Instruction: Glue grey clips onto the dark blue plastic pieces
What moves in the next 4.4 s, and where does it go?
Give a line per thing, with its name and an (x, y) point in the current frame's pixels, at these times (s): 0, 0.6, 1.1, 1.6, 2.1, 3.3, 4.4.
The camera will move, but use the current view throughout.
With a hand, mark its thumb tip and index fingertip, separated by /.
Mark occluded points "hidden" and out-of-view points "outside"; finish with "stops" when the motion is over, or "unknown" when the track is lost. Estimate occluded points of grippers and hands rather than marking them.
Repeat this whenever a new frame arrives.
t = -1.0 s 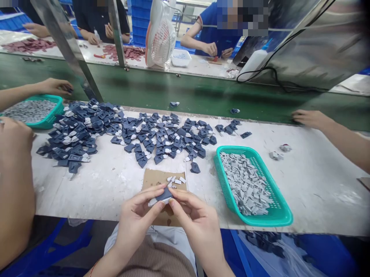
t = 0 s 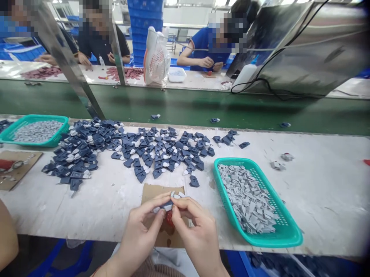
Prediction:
dark blue plastic piece: (165, 205) (132, 112) (118, 112) stops
dark blue plastic piece: (156, 116) (156, 116) (147, 111) (146, 115) (137, 197) (155, 221) (152, 222)
small grey clip: hidden hidden hidden (216, 188) (179, 214) (162, 221) (158, 223)
left hand: (166, 212)/(173, 198) (136, 110)/(132, 115) (146, 110)/(143, 112) (139, 115)/(140, 112) (143, 193)/(143, 187) (152, 227)/(148, 228) (154, 228)/(155, 215)
right hand: (173, 205)/(166, 205) (256, 188)/(244, 184) (240, 176)/(234, 180) (219, 188)/(215, 189) (178, 214)/(180, 217) (161, 219)/(166, 220) (158, 221)/(157, 212)

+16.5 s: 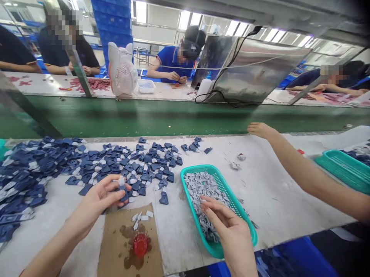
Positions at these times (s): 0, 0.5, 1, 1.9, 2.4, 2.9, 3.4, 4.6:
dark blue plastic piece: (123, 189) (92, 249) (101, 247) (105, 250) (111, 252) (103, 260) (103, 261) (97, 241)
small grey clip: (202, 199) (159, 228) (155, 228) (138, 243) (130, 250) (116, 260) (114, 262) hidden
left hand: (127, 187)/(125, 180) (101, 245)/(107, 232) (108, 248)/(111, 239) (110, 252)/(107, 250) (114, 256)/(109, 257) (110, 264)/(104, 269) (108, 269)/(103, 274) (98, 244)/(107, 222)
right hand: (204, 205)/(203, 205) (159, 228)/(159, 223) (157, 228)/(156, 228) (137, 238)/(142, 240) (130, 248)/(135, 247) (119, 255)/(121, 256) (112, 256)/(118, 248) (110, 237)/(96, 232)

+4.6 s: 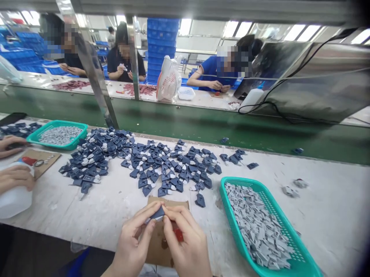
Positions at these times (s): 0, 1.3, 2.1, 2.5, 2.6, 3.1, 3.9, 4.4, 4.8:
dark blue plastic piece: (157, 214) hidden (134, 125) stops
dark blue plastic piece: (224, 140) (224, 140) (210, 124) (164, 185) (152, 202) (148, 220) (158, 230) (157, 230) (159, 233)
left hand: (154, 218)/(160, 203) (169, 127)/(168, 123) (201, 132)/(200, 129) (162, 189)/(160, 184) (152, 205)/(150, 199) (149, 221)/(147, 219) (154, 232)/(161, 228) (154, 231)/(161, 227) (159, 234)/(163, 230)
right hand: (167, 215)/(156, 208) (257, 199)/(247, 191) (240, 191)/(233, 191) (236, 189)/(234, 191) (235, 190)/(233, 191) (236, 192)/(236, 195) (182, 226)/(186, 235) (179, 227)/(183, 234) (179, 229)/(183, 236)

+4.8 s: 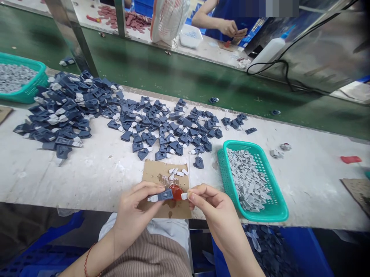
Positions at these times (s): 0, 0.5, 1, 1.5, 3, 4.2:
dark blue plastic piece: (162, 196) (164, 204) (163, 205) (167, 203) (165, 209) (125, 66)
small grey clip: (184, 196) (172, 203) (168, 208) (174, 211) (164, 218) hidden
left hand: (161, 196)/(167, 193) (161, 205)/(169, 199) (159, 208)/(168, 203) (167, 216)/(172, 198) (167, 217)/(171, 201) (135, 68)/(132, 63)
right hand: (185, 192)/(187, 197) (174, 201)/(177, 203) (169, 205)/(176, 208) (175, 208)/(172, 193) (175, 220)/(170, 211) (256, 178)/(245, 173)

